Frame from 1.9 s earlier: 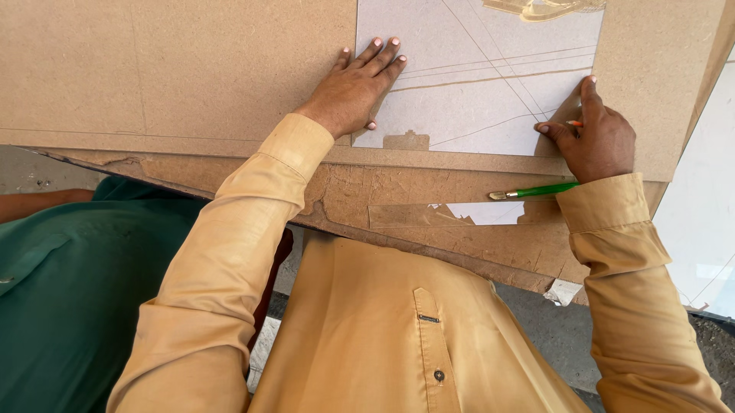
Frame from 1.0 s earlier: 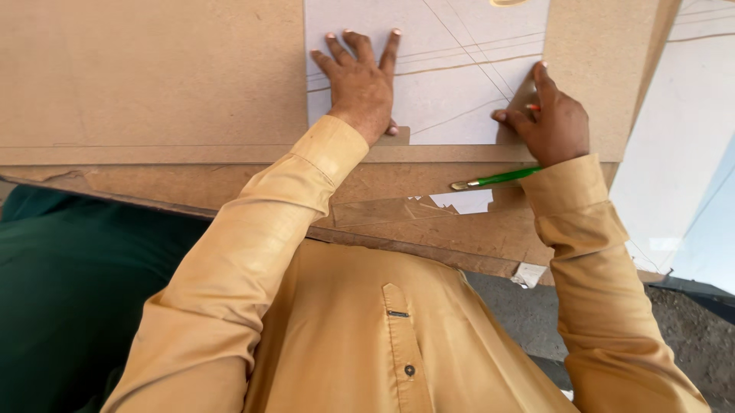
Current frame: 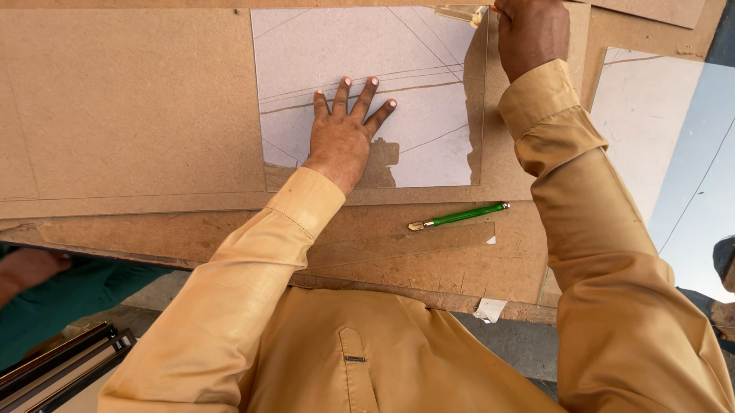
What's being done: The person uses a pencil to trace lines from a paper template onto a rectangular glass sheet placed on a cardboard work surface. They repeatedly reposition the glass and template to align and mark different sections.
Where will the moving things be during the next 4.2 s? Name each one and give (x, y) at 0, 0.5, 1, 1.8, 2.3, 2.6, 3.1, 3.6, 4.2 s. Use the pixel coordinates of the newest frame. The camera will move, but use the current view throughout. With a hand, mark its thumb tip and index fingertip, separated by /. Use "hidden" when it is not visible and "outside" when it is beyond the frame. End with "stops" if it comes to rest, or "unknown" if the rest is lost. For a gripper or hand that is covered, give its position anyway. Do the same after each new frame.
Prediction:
rectangular glass sheet: (370, 100) (370, 100) (370, 100) (370, 100) (370, 100) (370, 100) (370, 100) (347, 109) (276, 117)
short orange pencil: (494, 9) (494, 115) (495, 198) (449, 200) (423, 222) (405, 237) (472, 152) (450, 134) (407, 145)
left hand: (347, 147)/(394, 100) (350, 146)/(398, 102) (355, 158)/(400, 104) (347, 150)/(399, 103) (343, 170)/(382, 122) (351, 178)/(358, 117) (149, 191)/(143, 182) (261, 129)/(233, 115) (186, 82)/(162, 87)
right hand: (500, 0)/outside (497, 186)/(491, 179) (496, 198)/(498, 200) (448, 196)/(451, 203) (258, 239)/(259, 238) (408, 249)/(406, 236) (480, 125)/(493, 130) (448, 117)/(460, 133) (396, 138)/(404, 136)

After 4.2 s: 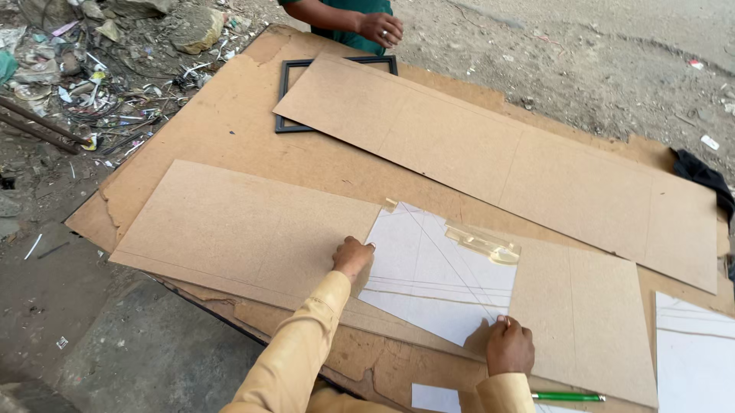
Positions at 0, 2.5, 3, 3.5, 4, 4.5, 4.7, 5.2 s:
rectangular glass sheet: (436, 275) (257, 219) (257, 219) (257, 219) (214, 240) (228, 251) (205, 245) (166, 220)
short orange pencil: (506, 322) hidden hidden hidden hidden (359, 283) (330, 289) hidden
long brown fibreboard strip: (365, 268) (431, 166) (450, 168) stops
long brown fibreboard strip: hidden (360, 274) (352, 270) (360, 267) (438, 297) (403, 296) stops
right hand: (500, 314)/(503, 315) (504, 121)/(514, 122) (443, 245)/(443, 234) (435, 235)/(442, 216) (430, 241)/(434, 223) (358, 279)/(353, 274) (330, 278)/(325, 278) (272, 309)/(268, 287)

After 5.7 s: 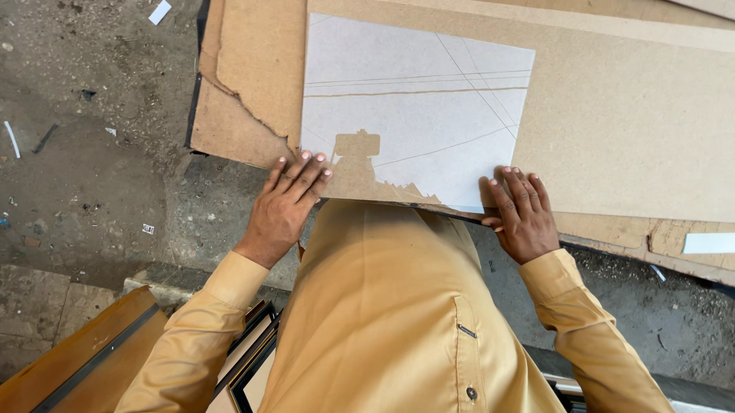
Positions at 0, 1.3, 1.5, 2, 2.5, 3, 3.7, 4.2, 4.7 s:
left hand: (312, 197)/(328, 169) (303, 199)/(311, 170) (302, 198)/(312, 169) (302, 199)/(310, 170) (302, 200)/(308, 170) (348, 204)/(341, 153) (403, 164)/(409, 96) (404, 164)/(418, 96) (400, 138)/(420, 96)
right hand: (482, 216)/(493, 178) (485, 201)/(484, 183) (484, 201)/(484, 182) (485, 201)/(484, 183) (483, 202)/(482, 185) (481, 204)/(481, 184) (475, 206)/(476, 185) (474, 206)/(474, 187) (497, 187)/(503, 176)

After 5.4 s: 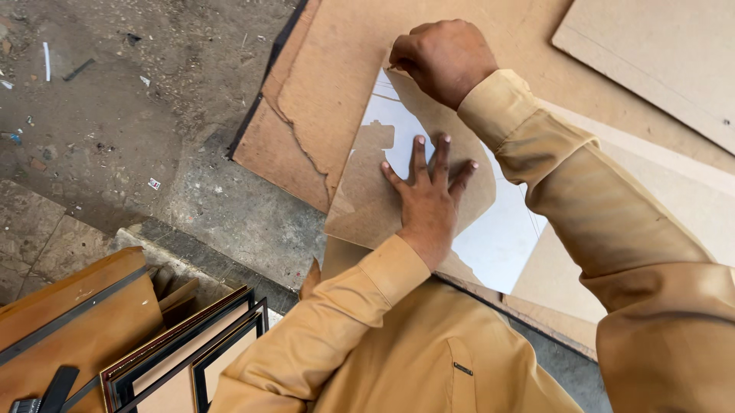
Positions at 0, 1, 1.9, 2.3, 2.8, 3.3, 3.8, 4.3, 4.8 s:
rectangular glass sheet: (442, 178) (442, 178) (442, 178) (442, 178) (442, 178) (547, 221) (604, 236) (613, 241) (616, 240)
short orange pencil: (395, 67) hidden (572, 148) (553, 209) (531, 283) (587, 280) (650, 293) (651, 298) (657, 303)
left hand: (446, 202)/(472, 163) (423, 194)/(452, 148) (426, 217)/(462, 155) (426, 223)/(460, 159) (434, 222)/(462, 159) (543, 259)/(563, 201) (596, 272)/(617, 220) (558, 229)/(578, 198) (515, 233)/(542, 196)
right hand: (400, 62)/(397, 56) (542, 114)/(527, 109) (580, 153)/(576, 148) (546, 231)/(537, 225) (538, 285)/(535, 289) (574, 279)/(602, 283) (629, 292)/(660, 296) (630, 294)/(661, 303) (633, 296)/(664, 308)

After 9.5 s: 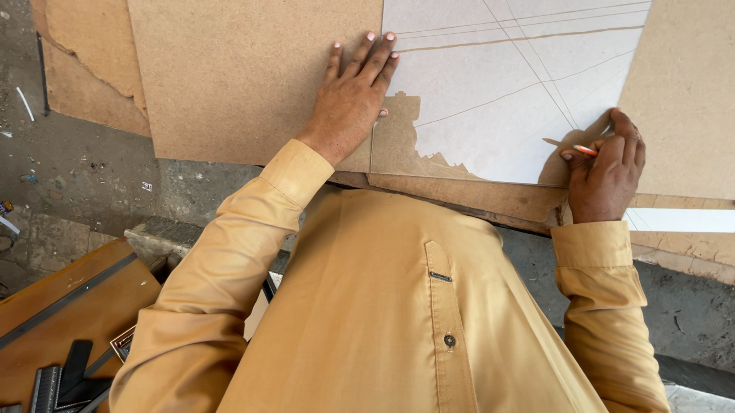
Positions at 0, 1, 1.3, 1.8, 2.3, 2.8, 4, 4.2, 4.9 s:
rectangular glass sheet: (503, 78) (494, 80) (493, 79) (488, 81) (489, 79) (487, 80) (488, 80) (490, 79) (494, 75)
short orange pencil: (586, 150) (580, 149) (581, 148) (577, 149) (576, 150) (576, 149) (578, 151) (578, 151) outside
left hand: (382, 107)/(393, 57) (381, 100)/(390, 53) (380, 93)/(390, 52) (393, 105)/(391, 49) (411, 140)/(406, 48) (410, 138)/(408, 47) (406, 135)/(410, 48) (395, 100)/(440, 45) (413, 116)/(462, 63)
right hand: (563, 152)/(594, 155) (555, 147)/(589, 151) (556, 148)/(589, 151) (554, 147)/(589, 148) (548, 149)/(587, 147) (550, 148)/(587, 148) (552, 146)/(589, 152) (553, 149)/(590, 149) outside

